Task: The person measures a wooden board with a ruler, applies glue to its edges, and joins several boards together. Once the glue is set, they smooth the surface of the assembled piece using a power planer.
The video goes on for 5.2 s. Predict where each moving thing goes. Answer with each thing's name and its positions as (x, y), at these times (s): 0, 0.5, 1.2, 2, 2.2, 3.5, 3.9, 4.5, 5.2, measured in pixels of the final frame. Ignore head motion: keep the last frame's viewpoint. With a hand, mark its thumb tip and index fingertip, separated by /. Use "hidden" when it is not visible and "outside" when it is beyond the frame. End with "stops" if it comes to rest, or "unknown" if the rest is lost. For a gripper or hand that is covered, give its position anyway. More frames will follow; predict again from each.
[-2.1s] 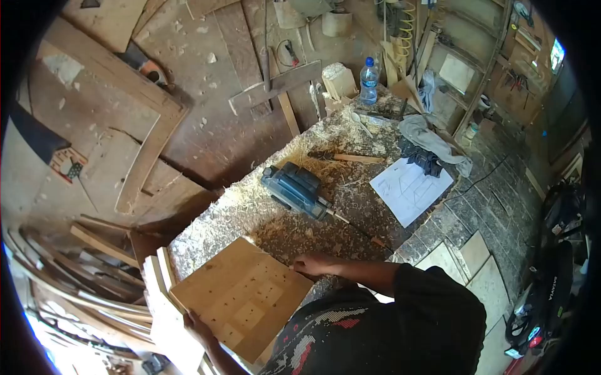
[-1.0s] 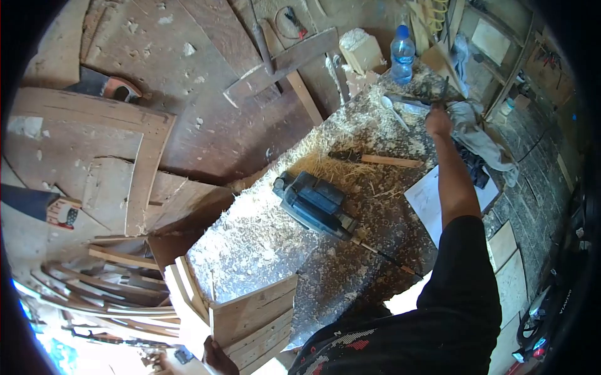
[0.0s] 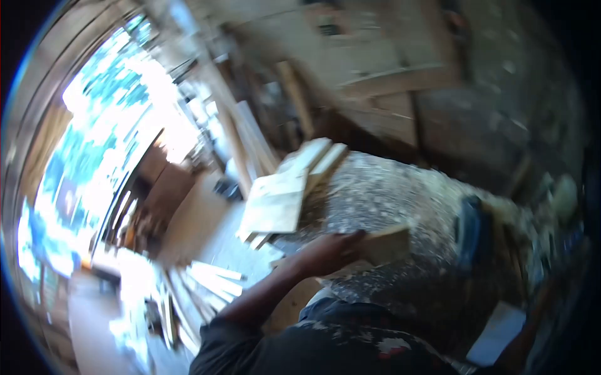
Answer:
glued wooden panel with nail holes: (377, 249) (374, 260) (368, 258) (371, 265) (370, 265) (367, 262) stops
steel combination square ruler: hidden hidden (428, 265) (417, 277) (417, 277) (506, 286) (445, 268) (413, 278) (412, 277)
left hand: (359, 257)/(362, 234) (366, 280)/(384, 253) (364, 272)/(382, 235) (372, 275)/(383, 249) (372, 274)/(383, 250) stops
right hand: (547, 277)/(557, 269) (513, 259)/(519, 256) (438, 284)/(448, 283) (429, 300)/(443, 297) (427, 301)/(442, 297) (503, 294)/(505, 286) (446, 284)/(450, 274) (416, 286)/(422, 270) (416, 288)/(420, 270)

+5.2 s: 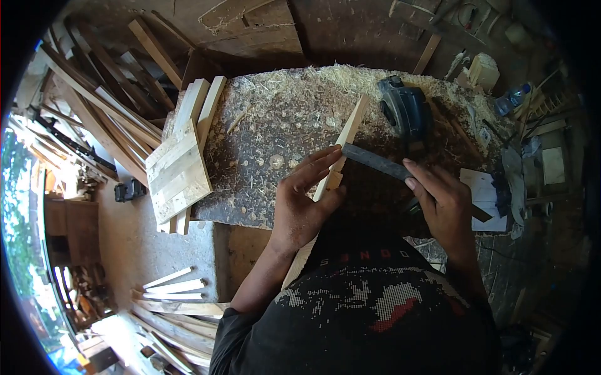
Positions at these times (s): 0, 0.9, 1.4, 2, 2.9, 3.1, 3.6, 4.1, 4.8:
glued wooden panel with nail holes: (332, 180) (276, 173) (261, 165) (291, 167) (268, 176) (277, 179) (295, 202) (295, 218) (296, 232)
steel combination square ruler: (397, 172) (463, 142) (471, 171) (481, 182) (483, 190) stops
left hand: (341, 189)/(343, 154) (257, 159)/(257, 133) (229, 131)/(226, 130) (278, 181)/(278, 143) (240, 172)/(241, 157) (231, 173)/(234, 156) (252, 211)/(251, 187) (272, 235)/(271, 213) (253, 240)/(235, 229)
right hand: (411, 183)/(408, 159) (465, 160)/(470, 143) (471, 184)/(475, 173) (466, 147)/(472, 142) (359, 148)/(359, 110) (351, 151)/(353, 118) (350, 188)/(346, 180) (358, 196)/(353, 183) (335, 231)/(335, 211)

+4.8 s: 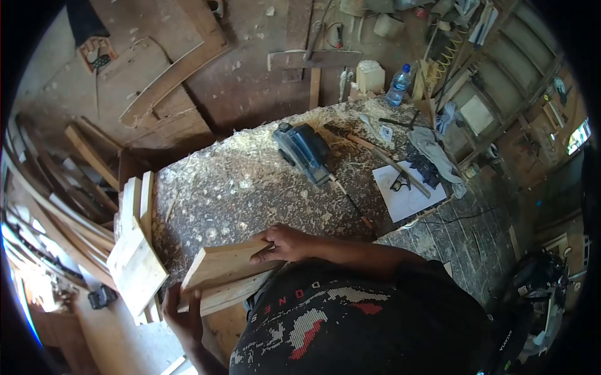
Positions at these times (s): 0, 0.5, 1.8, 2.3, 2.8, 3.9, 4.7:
glued wooden panel with nail holes: (225, 275) (200, 328) outside outside outside hidden hidden
left hand: (196, 290)/(181, 286) (170, 340)/(153, 336) outside outside outside unknown
right hand: (254, 264)/(252, 251) (233, 296)/(235, 283) outside unknown

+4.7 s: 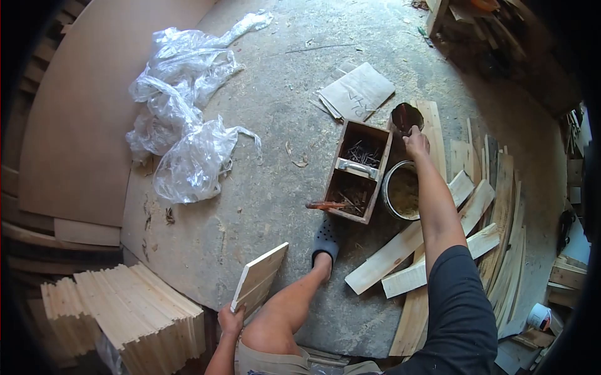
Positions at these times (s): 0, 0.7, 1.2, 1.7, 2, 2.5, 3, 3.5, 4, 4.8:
glued wooden panel with nail holes: (260, 278) outside outside outside outside hidden hidden hidden hidden hidden
crusty can of sawdust filler: (406, 122) outside outside outside hidden hidden hidden hidden hidden hidden
left hand: (244, 306)/(238, 303) outside outside outside outside unknown

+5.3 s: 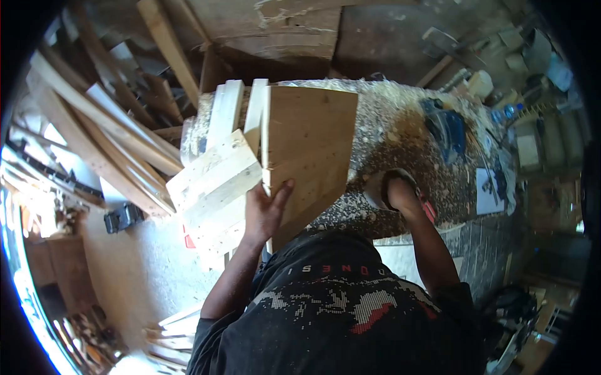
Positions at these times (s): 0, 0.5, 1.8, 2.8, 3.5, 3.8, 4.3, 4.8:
glued wooden panel with nail holes: (308, 155) (299, 155) (303, 144) (289, 123) (281, 120) (284, 117) (286, 115) (288, 114)
left hand: (290, 183)/(284, 178) (291, 193)/(284, 186) (317, 143)/(301, 135) (286, 133)/(290, 126) (268, 122)/(285, 118) (275, 122)/(287, 118) (278, 121)/(289, 116) (276, 112)/(296, 112)
right hand: (385, 184)/(384, 180) (381, 191)/(379, 183) (395, 146)/(398, 142) (323, 171)/(324, 165) (314, 181)/(304, 158) (321, 183)/(307, 152) (325, 179)/(310, 152) (327, 176)/(309, 149)

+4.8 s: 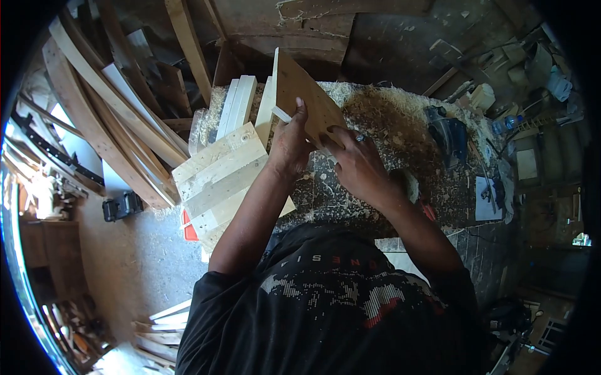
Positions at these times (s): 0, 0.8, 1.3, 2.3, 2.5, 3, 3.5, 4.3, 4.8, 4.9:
glued wooden panel with nail holes: (308, 103) (324, 122) (325, 123) (333, 122) (331, 119) (312, 120) (308, 121) stops
small white glue bottle: hidden hidden hidden hidden hidden hidden (374, 162) (352, 166) stops
left hand: (298, 98)/(314, 103) (310, 115)/(321, 112) (315, 122)/(321, 120) (300, 113)/(312, 111) (300, 113)/(309, 112) (283, 117)/(296, 119) (293, 129)/(300, 133) stops
right hand: (340, 164)/(325, 137) (333, 174)/(335, 142) (331, 176)/(336, 141) (405, 189)/(406, 185) (391, 195)/(387, 189) (391, 186)/(389, 180) (374, 170)/(375, 162) (346, 169)/(351, 168) stops

